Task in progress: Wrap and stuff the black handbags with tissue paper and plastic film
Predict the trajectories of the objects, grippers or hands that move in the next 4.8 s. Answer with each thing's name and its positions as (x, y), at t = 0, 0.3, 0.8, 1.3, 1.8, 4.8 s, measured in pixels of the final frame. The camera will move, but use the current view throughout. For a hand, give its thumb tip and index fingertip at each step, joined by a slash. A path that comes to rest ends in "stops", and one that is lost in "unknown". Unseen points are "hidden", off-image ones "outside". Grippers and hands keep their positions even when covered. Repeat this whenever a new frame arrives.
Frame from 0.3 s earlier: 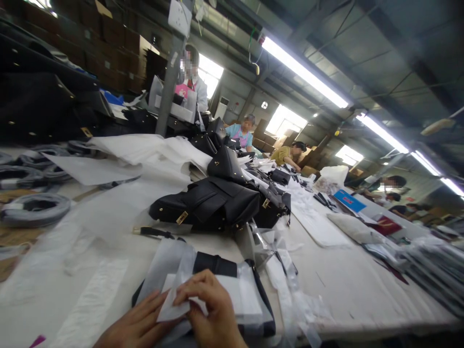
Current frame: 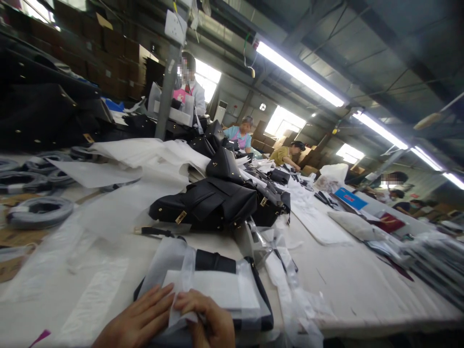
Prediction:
black handbag wrapped in tissue paper: (205, 290) (204, 290) (203, 289) (205, 288) (203, 295) (196, 291)
clear plastic film strip: (183, 285) (224, 238) (196, 253) (182, 279) (182, 287) (167, 284)
left hand: (162, 325)/(179, 306) (163, 332)/(186, 311) (164, 320)/(186, 300) (162, 330)/(176, 303) (152, 318)/(179, 300) (150, 316)/(173, 299)
right hand: (190, 316)/(179, 314) (227, 236)/(222, 239) (208, 251)/(201, 254) (170, 327)/(160, 318) outside (183, 340)/(163, 329)

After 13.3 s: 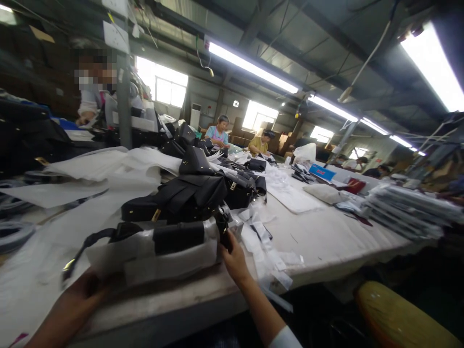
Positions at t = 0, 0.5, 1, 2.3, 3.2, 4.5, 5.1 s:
right hand: (220, 244)/(224, 226) (222, 253)/(217, 243) (220, 254)/(218, 247) (214, 241)/(213, 246) (213, 240)/(213, 245) (243, 227)/(241, 231) (220, 258)/(225, 258)

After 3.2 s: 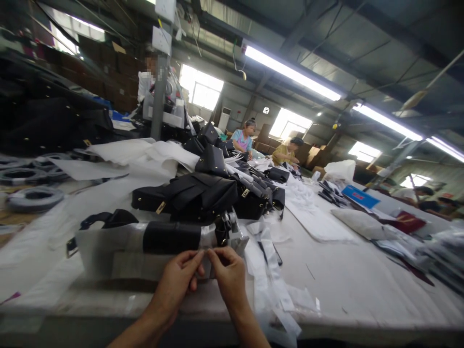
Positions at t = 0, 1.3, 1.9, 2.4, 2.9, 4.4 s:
right hand: (209, 250)/(208, 255) (247, 242)/(245, 246) (211, 275)/(217, 277) (210, 249)/(210, 253) (206, 238)/(209, 240) (208, 238)/(209, 244)

